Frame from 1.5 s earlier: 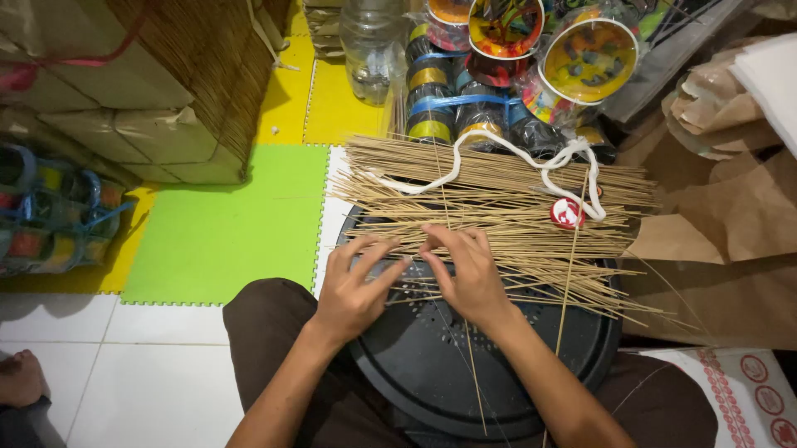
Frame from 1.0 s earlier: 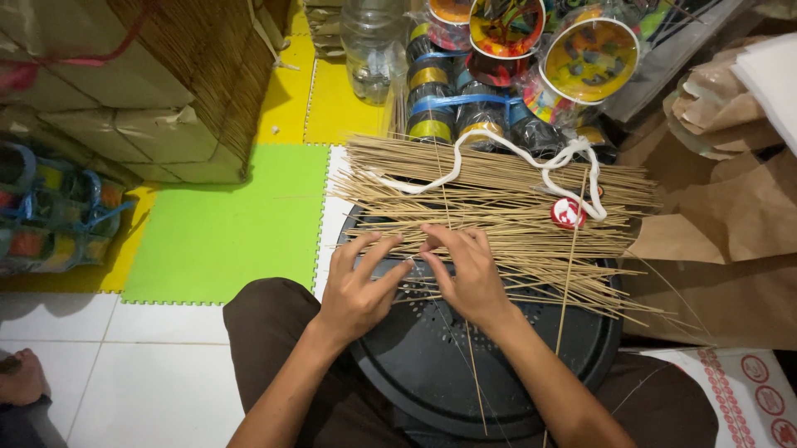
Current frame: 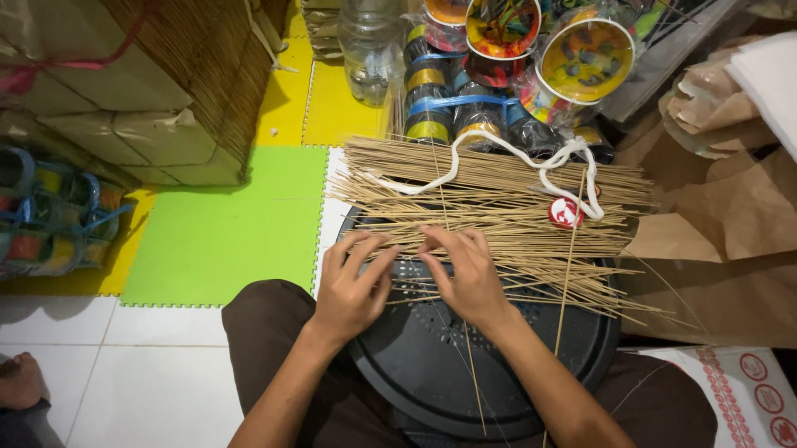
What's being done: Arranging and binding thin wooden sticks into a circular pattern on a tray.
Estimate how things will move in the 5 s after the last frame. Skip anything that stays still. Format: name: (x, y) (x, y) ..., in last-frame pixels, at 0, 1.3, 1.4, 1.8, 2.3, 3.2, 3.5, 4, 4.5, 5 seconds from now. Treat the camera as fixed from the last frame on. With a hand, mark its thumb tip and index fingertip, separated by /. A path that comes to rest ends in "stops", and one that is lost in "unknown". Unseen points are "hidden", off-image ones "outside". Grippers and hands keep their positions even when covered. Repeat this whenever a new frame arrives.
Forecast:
left hand: (391, 264)/(402, 247) (396, 261)/(406, 246) (400, 262)/(408, 246) (401, 260)/(402, 235) (386, 251)/(390, 235) (391, 266)/(389, 239) (401, 283)/(407, 246) (401, 284)/(416, 260) (402, 284)/(408, 251) (403, 293)/(369, 241)

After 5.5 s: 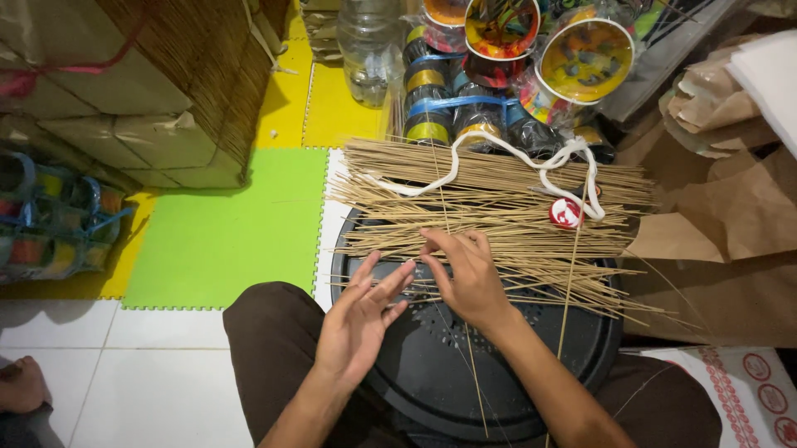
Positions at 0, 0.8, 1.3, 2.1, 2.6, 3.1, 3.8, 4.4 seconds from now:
left hand: (369, 282)/(381, 253) (362, 275)/(369, 245) (410, 303)/(409, 266) (404, 290)/(392, 239) (407, 296)/(410, 254) (408, 292)/(398, 240) (380, 275)/(379, 236) (369, 271)/(369, 232)

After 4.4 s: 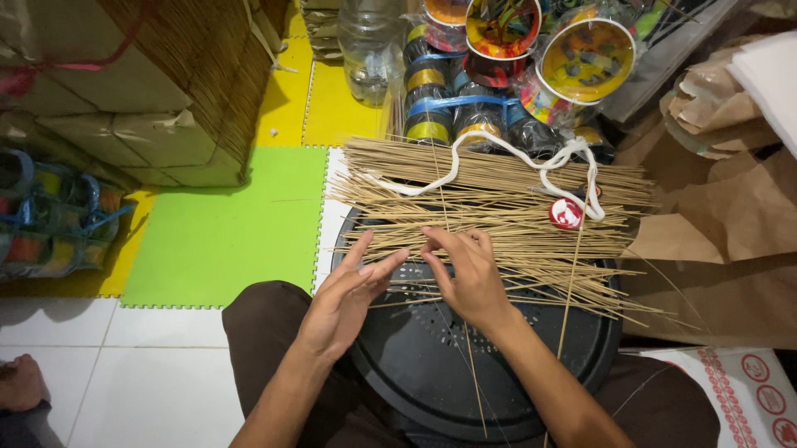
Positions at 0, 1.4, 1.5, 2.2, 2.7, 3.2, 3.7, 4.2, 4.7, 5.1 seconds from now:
fine pale thread: hidden hidden hidden hidden hidden hidden hidden (397, 245) (389, 245) (381, 249)
left hand: (368, 271)/(368, 231) (409, 296)/(381, 228) (415, 297)/(395, 238) (404, 297)/(410, 263) (405, 287)/(399, 242) (405, 286)/(398, 240) (392, 278)/(383, 235) (378, 240)/(385, 241) (371, 236)/(375, 265) (351, 229)/(360, 266)
right hand: (426, 254)/(422, 229) (426, 257)/(420, 230) (425, 256)/(421, 230) (424, 257)/(419, 230) (423, 257)/(418, 231) (422, 258)/(416, 232) (421, 258)/(416, 234) (414, 262)/(406, 238) (410, 263)/(400, 241) (410, 261)/(401, 242)

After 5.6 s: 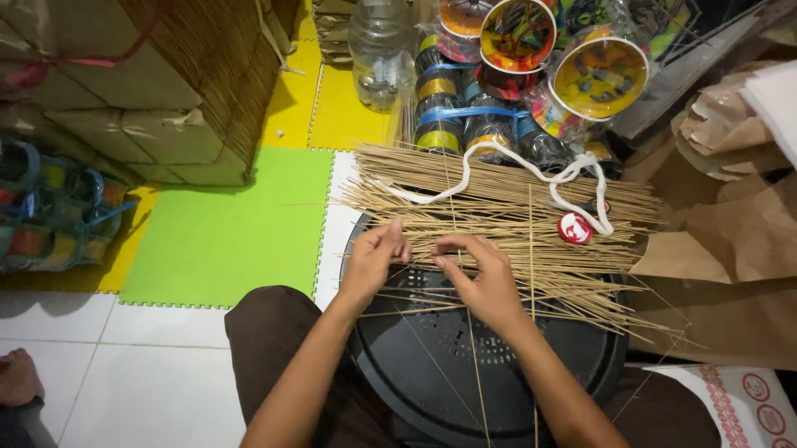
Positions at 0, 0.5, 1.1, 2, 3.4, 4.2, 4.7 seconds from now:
fine pale thread: (420, 259) (430, 257) (438, 262) (431, 260) (448, 261) (443, 265) (440, 265)
left hand: (399, 220)/(401, 256) (401, 234)/(449, 259) (436, 263)/(427, 264) (424, 253)/(411, 238) (441, 284)/(442, 241) (435, 280)/(456, 259) (446, 291)/(456, 256)
right hand: (438, 260)/(433, 243) (448, 252)/(440, 253) (446, 261)/(450, 254) (436, 264)/(437, 247) (464, 247)/(454, 252) (445, 264)/(442, 256) (448, 263)/(444, 241)

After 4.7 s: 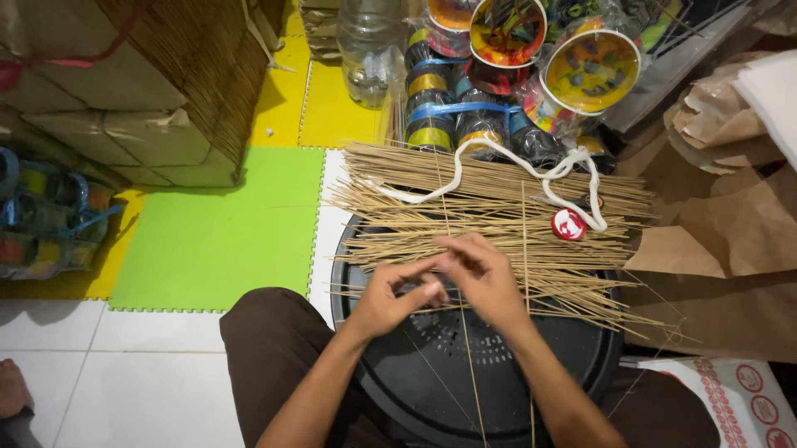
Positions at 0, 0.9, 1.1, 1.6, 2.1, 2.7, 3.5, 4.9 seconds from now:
long thin wooden stick: (528, 316) (528, 316) (528, 316) (528, 316) (528, 316) (496, 305) (441, 221) (403, 250)
fine pale thread: (433, 266) (415, 269) (411, 265) (427, 360) (429, 377) (574, 408) (546, 319) (535, 338)
left hand: (439, 293)/(449, 258) (396, 250)/(400, 253) (388, 246)/(385, 245) (423, 258)/(423, 255) (494, 252)/(485, 247) (535, 255)/(512, 259) (472, 195)/(464, 196) (458, 203)/(441, 196)
right hand: (442, 264)/(437, 242) (431, 270)/(426, 259) (438, 263)/(438, 276) (536, 234)/(524, 245) (598, 263)/(599, 258) (603, 260)/(603, 256) (578, 319)/(566, 312) (580, 327)/(570, 324)

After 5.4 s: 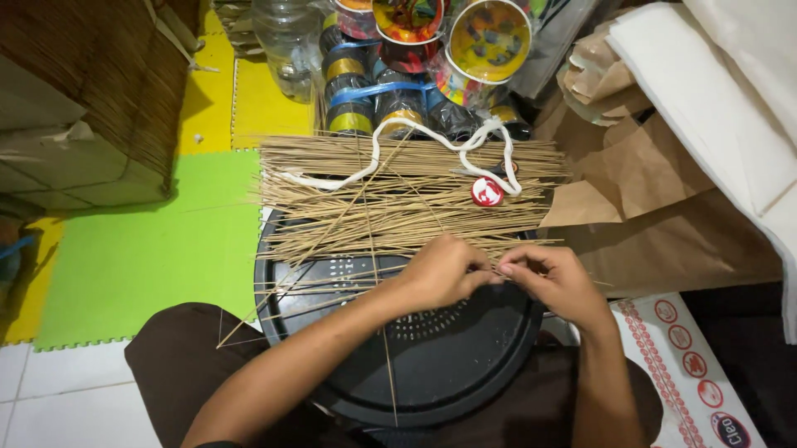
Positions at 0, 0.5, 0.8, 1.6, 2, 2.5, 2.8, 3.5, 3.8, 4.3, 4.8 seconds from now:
fine pale thread: (498, 270) (504, 262) (508, 264) (506, 266) (479, 228) (500, 268) (500, 234) (500, 253) (536, 235) (488, 260) (481, 259)
left hand: (493, 280)/(489, 279) (458, 273)/(441, 242) (515, 280)/(516, 274) (512, 277)/(520, 246) (403, 194)/(413, 193) (503, 277)/(506, 266) (441, 224)/(448, 239) (463, 267)/(464, 274) (457, 251)/(457, 258) (466, 261)/(469, 265) (478, 259)/(481, 261)
right hand: (500, 268)/(493, 263) (557, 258)/(551, 257) (508, 265)/(505, 258) (505, 263)/(500, 259) (554, 258)/(549, 253) (497, 267)/(493, 261) (554, 242)/(551, 237) (536, 241)/(529, 238) (619, 219)/(613, 215) (510, 256)/(500, 255) (516, 250)/(528, 200)

